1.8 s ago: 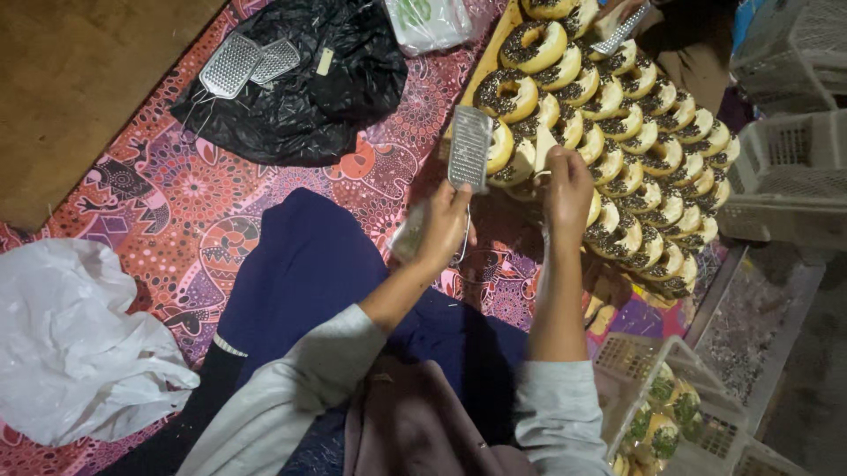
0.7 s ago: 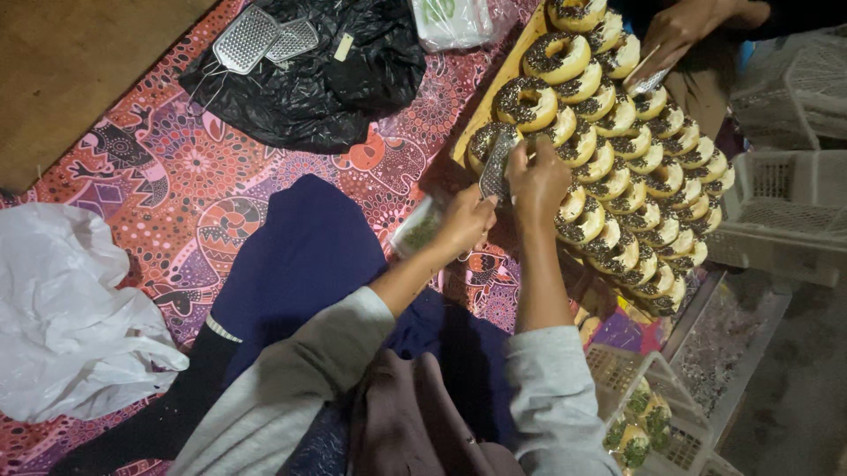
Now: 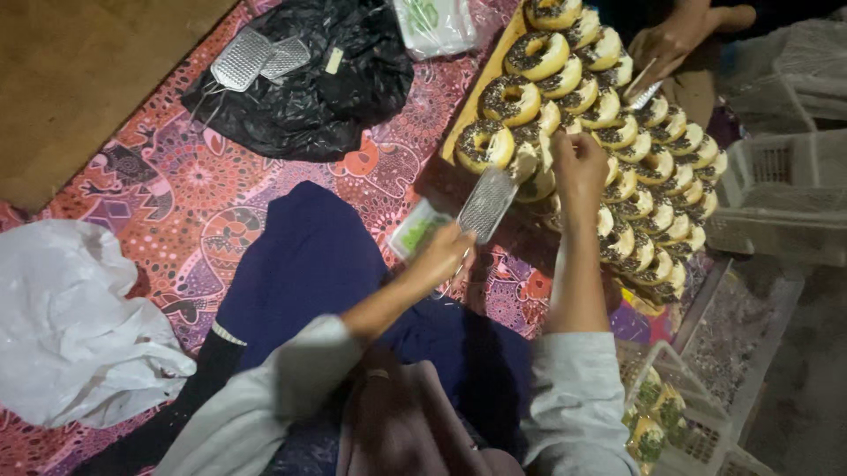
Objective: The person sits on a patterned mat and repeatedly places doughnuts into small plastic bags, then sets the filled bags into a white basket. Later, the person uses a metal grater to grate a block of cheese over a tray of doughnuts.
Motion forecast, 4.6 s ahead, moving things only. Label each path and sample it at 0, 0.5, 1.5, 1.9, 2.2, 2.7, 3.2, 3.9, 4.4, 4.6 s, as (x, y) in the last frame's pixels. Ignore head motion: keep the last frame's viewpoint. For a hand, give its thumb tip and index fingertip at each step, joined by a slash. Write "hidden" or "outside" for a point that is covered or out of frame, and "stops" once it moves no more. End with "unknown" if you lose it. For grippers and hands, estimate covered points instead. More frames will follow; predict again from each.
metal hand grater: (486, 206) (513, 161) (478, 149) (345, 145) (289, 135) (293, 137) (341, 165) (392, 109) (456, 152) (481, 161)
small block of cheese: (545, 152) (538, 155) (523, 160) (461, 175) (453, 187) (438, 210) (420, 237) (488, 220) (527, 210) (536, 197)
doughnut with chocolate sprinkles: (484, 147) (484, 147) (484, 147) (484, 147) (364, 160) (370, 153) (404, 196) (472, 143) (489, 144) (489, 144)
left hand: (472, 233)/(467, 250) (510, 191)/(508, 199) (460, 173)/(456, 166) (348, 190)/(357, 186) (301, 170)/(311, 161) (315, 178)/(317, 168) (365, 203)/(368, 195) (410, 139)/(425, 151) (449, 187)/(461, 191) (471, 195)/(480, 191)
right hand: (562, 134)/(559, 144) (534, 146)/(540, 154) (537, 146)/(533, 139) (477, 165)/(454, 161) (374, 131)/(384, 138) (348, 153)/(373, 136) (385, 246)/(437, 195) (467, 170)/(515, 110) (540, 184)/(519, 190) (546, 187)/(538, 183)

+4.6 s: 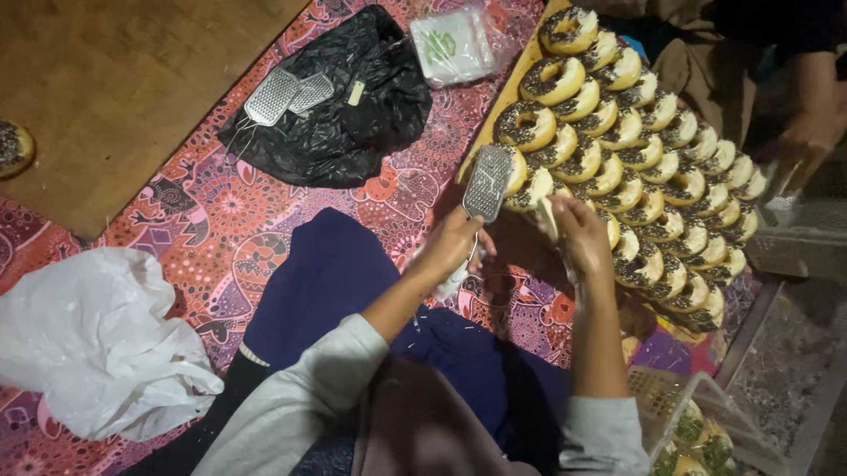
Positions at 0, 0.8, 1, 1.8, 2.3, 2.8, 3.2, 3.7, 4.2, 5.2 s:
metal hand grater: (487, 184) (506, 179) (502, 183) (478, 233) (553, 215) (548, 220) (523, 255) (474, 155) (499, 176) (575, 240)
small block of cheese: (547, 218) hidden hidden (585, 169) hidden hidden hidden (534, 225) (599, 211) hidden
left hand: (478, 219)/(489, 214) (507, 209)/(512, 207) (504, 214)/(508, 214) (466, 266)/(475, 269) (550, 242)/(554, 247) (546, 249)/(547, 251) (509, 285)/(513, 285) (475, 191)/(478, 181) (496, 221)/(501, 220) (572, 268)/(565, 277)
right hand: (556, 207)/(549, 203) (519, 155)/(531, 160) (518, 151)/(530, 153) (594, 156)/(590, 174) (576, 193)/(584, 204) (568, 183)/(575, 191) (586, 189)/(583, 202) (549, 207)/(546, 202) (616, 200)/(608, 198) (607, 199)/(608, 202)

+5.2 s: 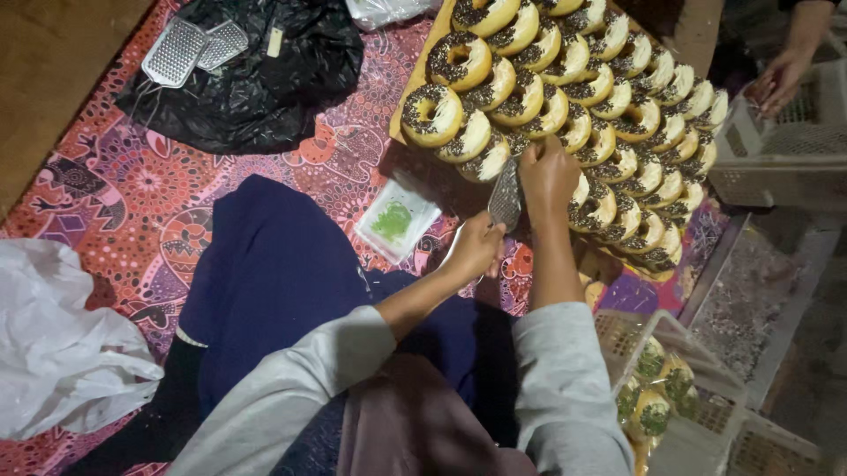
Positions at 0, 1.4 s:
metal hand grater: (506, 196) (537, 198)
left hand: (504, 226)/(498, 236) (527, 230)/(528, 236)
right hand: (538, 150)/(540, 153) (578, 174)/(578, 190)

